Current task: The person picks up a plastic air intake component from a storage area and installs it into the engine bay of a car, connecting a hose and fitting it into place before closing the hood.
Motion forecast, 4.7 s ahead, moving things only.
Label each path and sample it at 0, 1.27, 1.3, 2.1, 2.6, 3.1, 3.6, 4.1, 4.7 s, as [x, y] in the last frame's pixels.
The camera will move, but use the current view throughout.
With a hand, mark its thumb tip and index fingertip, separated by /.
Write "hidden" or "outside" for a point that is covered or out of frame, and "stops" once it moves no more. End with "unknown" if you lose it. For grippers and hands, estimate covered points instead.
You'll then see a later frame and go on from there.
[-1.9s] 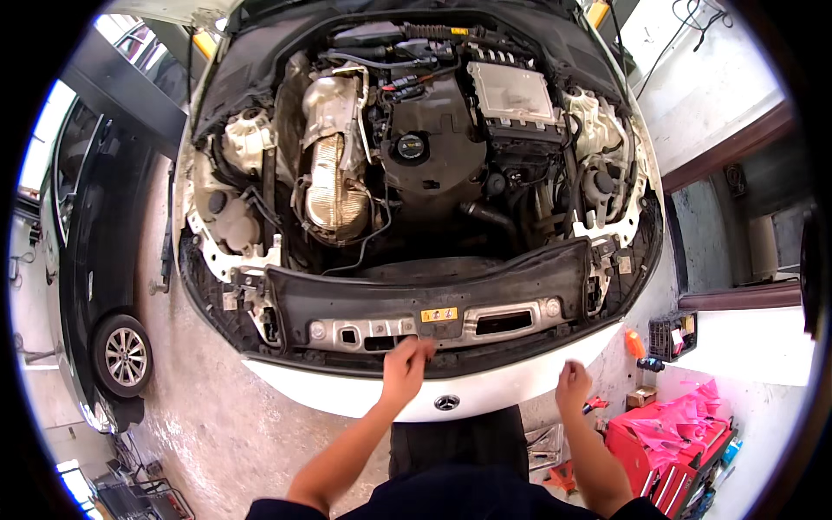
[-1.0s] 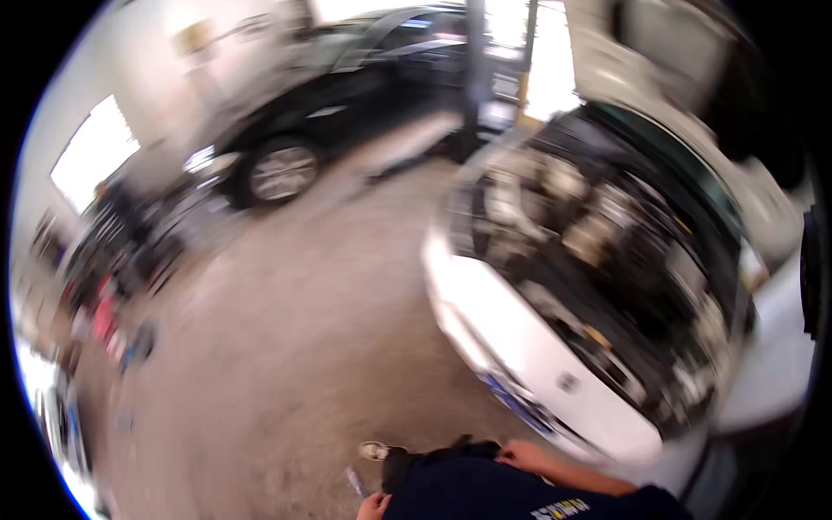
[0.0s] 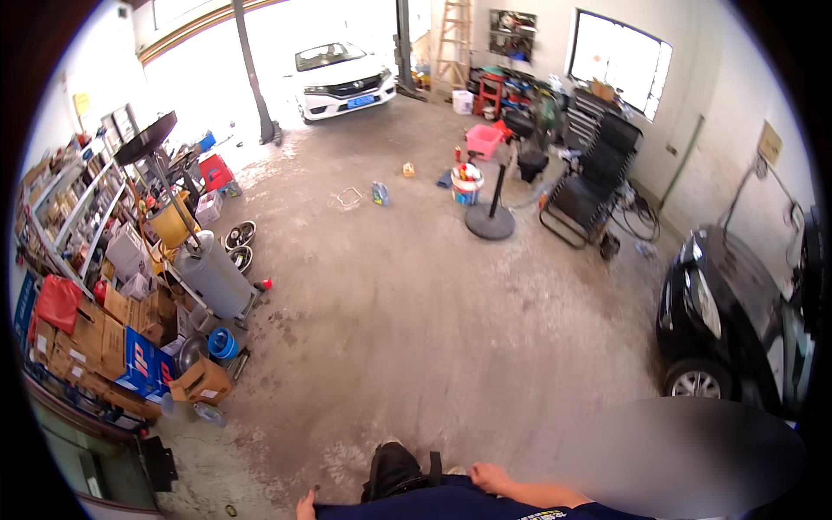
left hand: [310, 484]/[317, 491] [384, 225]/[382, 231] [385, 223]/[383, 228] [396, 140]/[394, 144] [410, 109]/[409, 110] [447, 93]/[447, 95] [460, 90]/[459, 91] [499, 70]/[500, 75] [502, 60]/[505, 63]
right hand: [469, 471]/[474, 473] [479, 169]/[482, 173] [483, 167]/[485, 172] [469, 113]/[470, 116] [465, 130]/[466, 132] [491, 113]/[493, 116] [522, 81]/[521, 88] [512, 81]/[512, 83] [470, 69]/[473, 73]

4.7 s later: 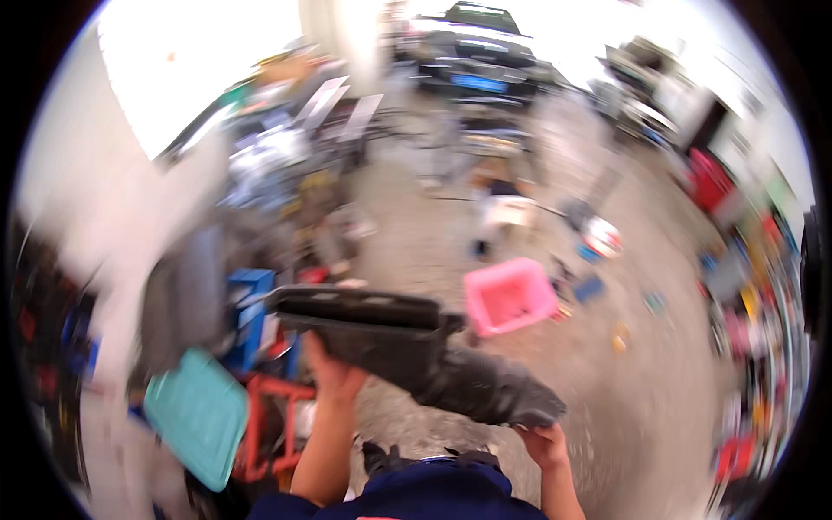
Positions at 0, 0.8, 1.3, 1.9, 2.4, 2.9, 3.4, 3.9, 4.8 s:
black plastic air intake duct: [435, 368] [699, 326] [716, 276] [704, 208] [702, 168] [681, 136] [678, 127] [673, 107] [670, 99]
left hand: [302, 326]/[341, 293] [659, 240]/[668, 249] [693, 199]/[697, 203] [687, 154]/[689, 159] [668, 146]/[670, 153] [668, 133]/[663, 138] [669, 127]/[666, 129] [662, 119]/[658, 119] [658, 107]/[654, 107]
right hand: [538, 427]/[534, 397] [728, 390]/[726, 377] [753, 311]/[752, 309] [723, 245]/[716, 242] [722, 195]/[720, 194] [700, 140]/[698, 140] [697, 140]/[695, 141] [676, 135]/[675, 136] [683, 152]/[683, 154]

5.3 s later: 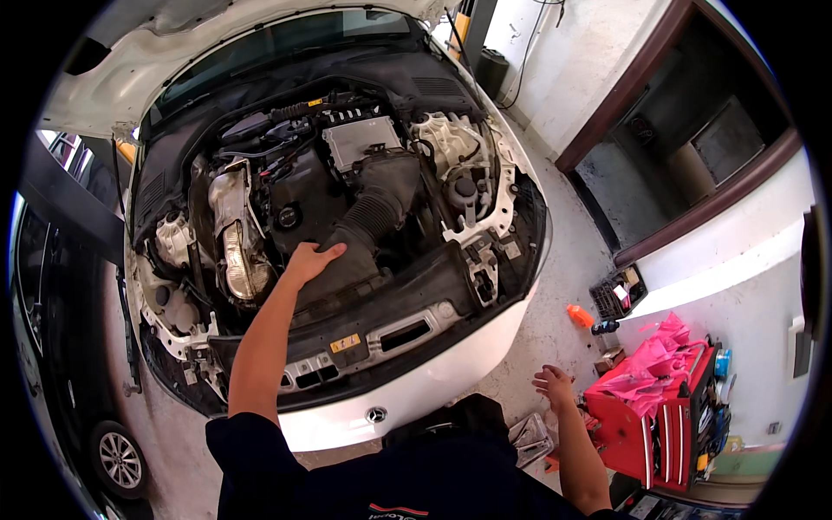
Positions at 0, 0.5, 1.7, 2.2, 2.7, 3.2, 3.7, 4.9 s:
black plastic air intake duct: [364, 224] [372, 244] [366, 262] [373, 247] [372, 239] [378, 235] [365, 242] [366, 251]
left hand: [345, 247]/[320, 254] [352, 269]/[335, 275] [341, 280]/[330, 289] [380, 189]/[370, 170] [392, 206]/[384, 181] [372, 204]/[356, 188] [378, 262]/[337, 231] [380, 256]/[358, 228]
right hand: [545, 369]/[542, 365] [455, 223]/[460, 209] [409, 206]/[425, 215] [400, 208]/[414, 209] [387, 212]/[408, 207] [383, 213]/[402, 215] [387, 212]/[396, 209] [405, 209]/[404, 214]

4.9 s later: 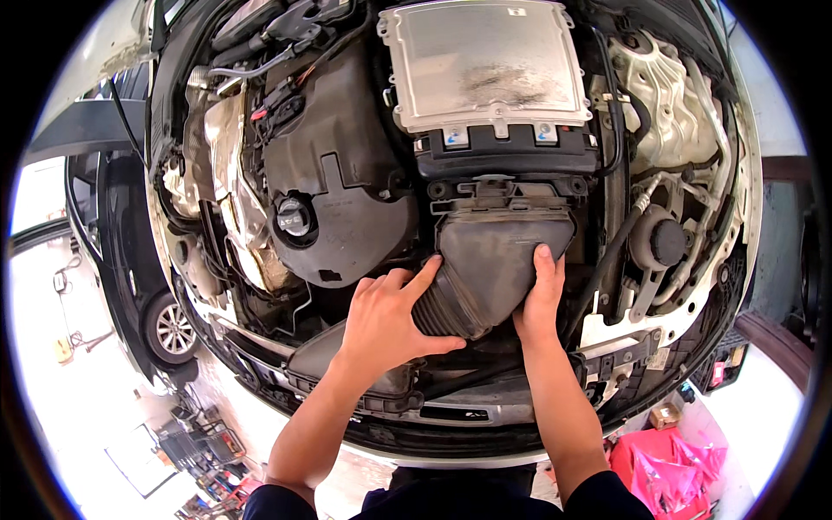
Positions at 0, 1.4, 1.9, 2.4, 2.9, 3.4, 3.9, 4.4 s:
black plastic air intake duct: [435, 316] [434, 296] [439, 303] [444, 294] [448, 281] [443, 291] stops
left hand: [455, 342]/[435, 262] [337, 371]/[308, 321] [344, 372]/[321, 323] [351, 355]/[327, 309] [345, 350]/[322, 302] [355, 365]/[322, 319] [397, 343]/[343, 306] [418, 367]/[358, 300]
right hand: [546, 244]/[542, 224] [518, 258]/[588, 244] [420, 380]/[444, 339] [426, 376]/[443, 353] [422, 396]/[448, 371] [431, 373]/[448, 353] [439, 368]/[453, 354] [444, 368]/[460, 358]

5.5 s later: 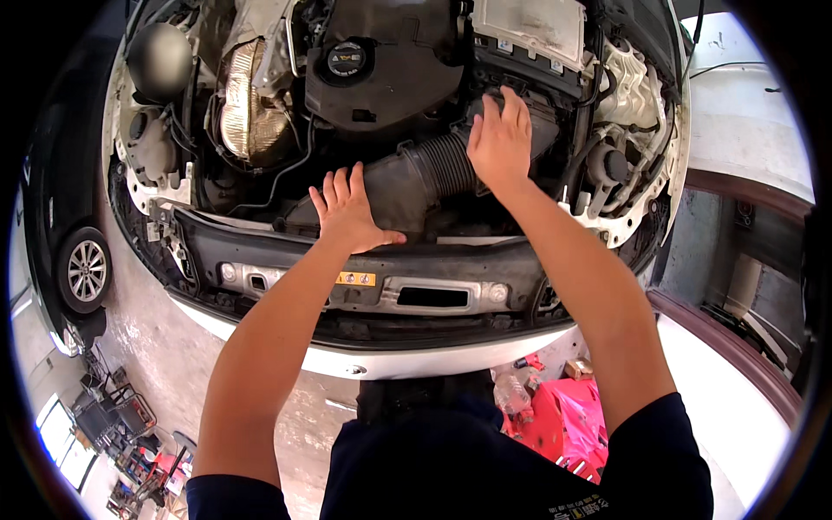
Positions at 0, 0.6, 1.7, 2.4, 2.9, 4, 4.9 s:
right hand: [476, 120]/[487, 96] [418, 240]/[431, 237] [421, 245]/[440, 239] [434, 240]/[436, 235] [447, 229]/[461, 228] [430, 245]/[436, 236] [430, 248]/[427, 242]

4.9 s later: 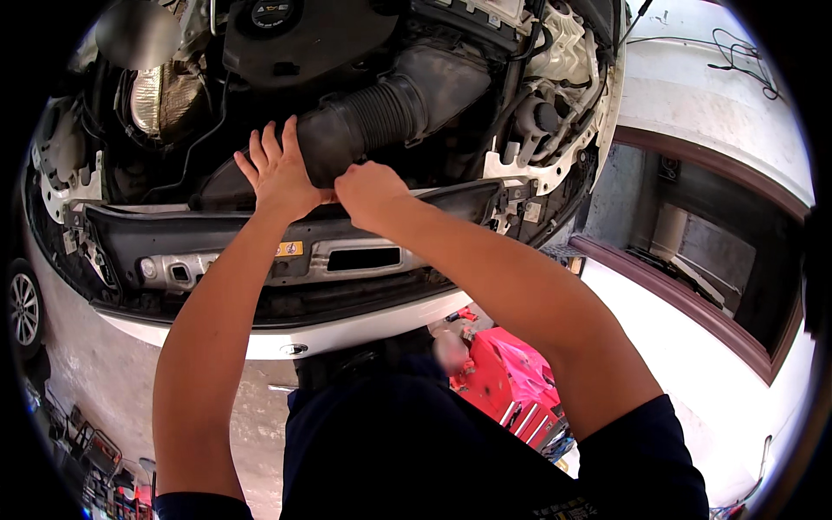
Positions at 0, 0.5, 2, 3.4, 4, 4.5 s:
black plastic air intake duct: [370, 117] [377, 116] [377, 118] [290, 110] [257, 109] [254, 110]
black plastic radiator cover panel: [306, 229] [306, 229] [306, 229] [190, 233] [223, 278] [216, 295]
right hand: [360, 205]/[356, 199] [372, 205]/[370, 198] [362, 202]/[382, 193] [227, 204]/[240, 193] [221, 237]/[233, 189] [213, 234]/[225, 198]

